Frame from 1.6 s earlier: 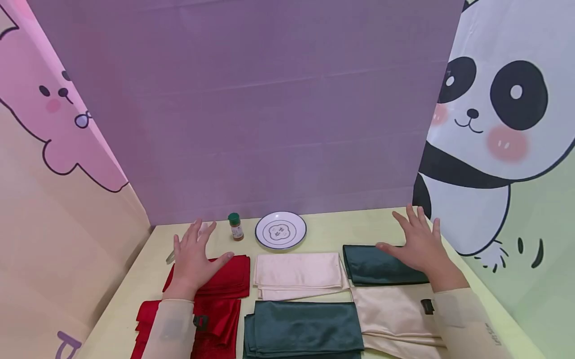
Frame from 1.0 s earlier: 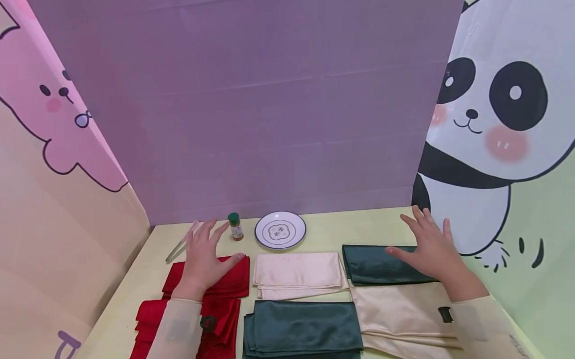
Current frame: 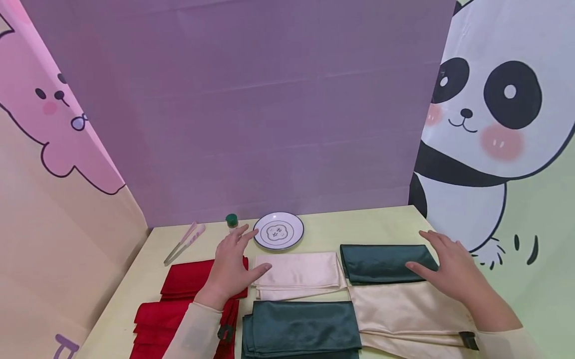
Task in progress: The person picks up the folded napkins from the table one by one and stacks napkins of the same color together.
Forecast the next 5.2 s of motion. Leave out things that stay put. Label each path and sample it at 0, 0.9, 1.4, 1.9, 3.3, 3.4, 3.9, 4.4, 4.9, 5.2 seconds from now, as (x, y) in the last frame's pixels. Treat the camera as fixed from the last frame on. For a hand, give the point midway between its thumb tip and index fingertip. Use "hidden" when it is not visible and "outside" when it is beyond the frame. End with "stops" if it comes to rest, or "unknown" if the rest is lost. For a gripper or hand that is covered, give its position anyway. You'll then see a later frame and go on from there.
folded cream satin napkin: (410, 317) (410, 317) (410, 317) (410, 317) (413, 323) (414, 323) (419, 325) (424, 326) (422, 322) (421, 318)
left hand: (275, 245) (310, 260) (330, 273) (346, 279) (366, 287) (367, 286) (373, 291) (376, 297) (374, 288) (375, 284)
right hand: (420, 246) (438, 267) (442, 274) (444, 279) (453, 299) (455, 299) (458, 295) (462, 290) (460, 289) (461, 285)

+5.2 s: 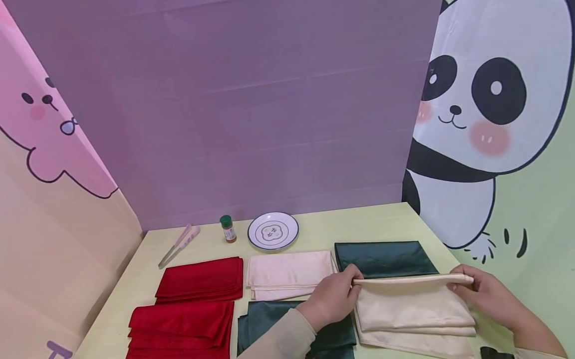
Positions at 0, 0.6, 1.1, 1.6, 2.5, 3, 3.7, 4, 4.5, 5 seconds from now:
folded cream satin napkin: (414, 313) (412, 309) (411, 304) (403, 298) (377, 275) (358, 264) (331, 255) (320, 253) (305, 249) (300, 252)
left hand: (369, 281) (369, 275) (366, 270) (358, 265) (332, 247) (317, 238) (292, 231) (283, 229) (269, 226) (266, 228)
right hand: (453, 280) (452, 272) (450, 267) (444, 260) (418, 239) (404, 230) (379, 220) (369, 218) (352, 214) (345, 218)

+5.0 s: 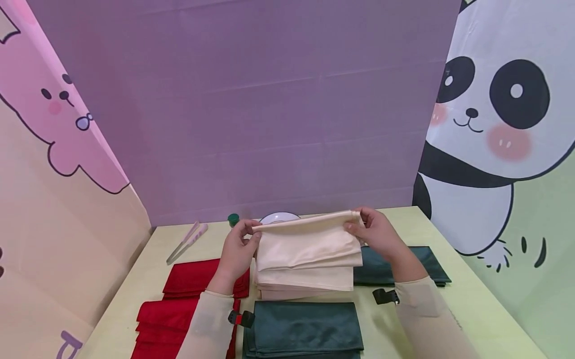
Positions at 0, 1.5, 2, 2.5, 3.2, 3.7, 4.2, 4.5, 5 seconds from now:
folded cream satin napkin: (307, 253) (300, 270) (300, 272) stops
left hand: (274, 228) (272, 247) (272, 250) (270, 250) (272, 253) (273, 254) (273, 254) (274, 249) (274, 246)
right hand: (354, 221) (344, 241) (342, 242) (341, 244) (343, 244) (343, 246) (343, 245) (343, 244) (348, 245)

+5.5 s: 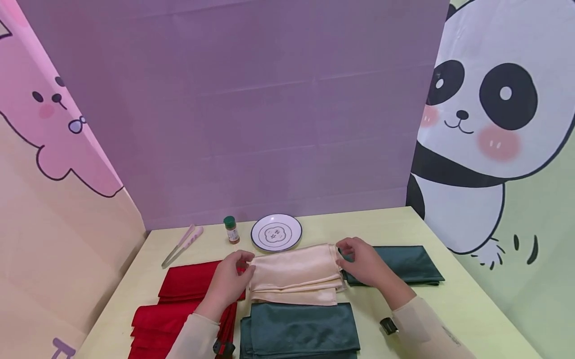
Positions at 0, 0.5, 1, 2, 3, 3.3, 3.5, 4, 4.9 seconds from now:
left hand: (267, 259) (266, 271) (270, 285) (268, 301) (271, 310) (272, 313) (271, 314) (272, 308) (272, 298)
right hand: (346, 250) (352, 261) (353, 272) (352, 294) (354, 309) (355, 312) stops

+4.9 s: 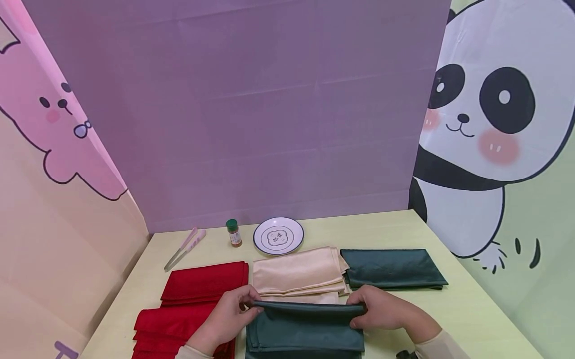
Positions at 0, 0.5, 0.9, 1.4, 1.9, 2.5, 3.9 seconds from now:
folded dark green satin napkin: (305, 330) (307, 325) (308, 322) (308, 317) (309, 313) (309, 310) (331, 285)
left hand: (274, 301) (274, 298) (274, 296) (275, 291) (275, 288) (276, 286) (295, 261)
right hand: (359, 317) (352, 300) (353, 294) (351, 285) (352, 278) (354, 276) (376, 256)

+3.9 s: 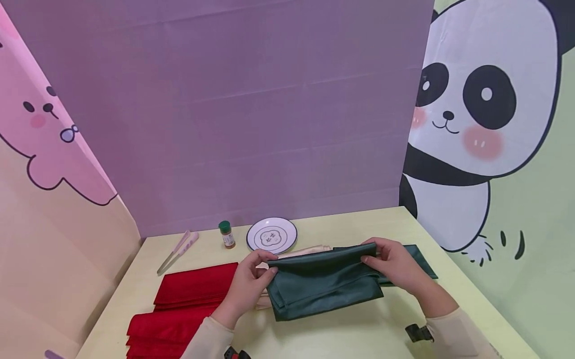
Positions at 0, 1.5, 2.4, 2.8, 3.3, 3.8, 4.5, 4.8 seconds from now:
folded dark green satin napkin: (324, 282) (365, 266) (379, 264) (383, 264) (387, 264) stops
left hand: (288, 260) (325, 253) (343, 250) (349, 248) (353, 248) stops
right hand: (368, 252) (400, 240) (418, 239) (424, 240) (427, 241) (426, 245) (431, 242) (431, 240)

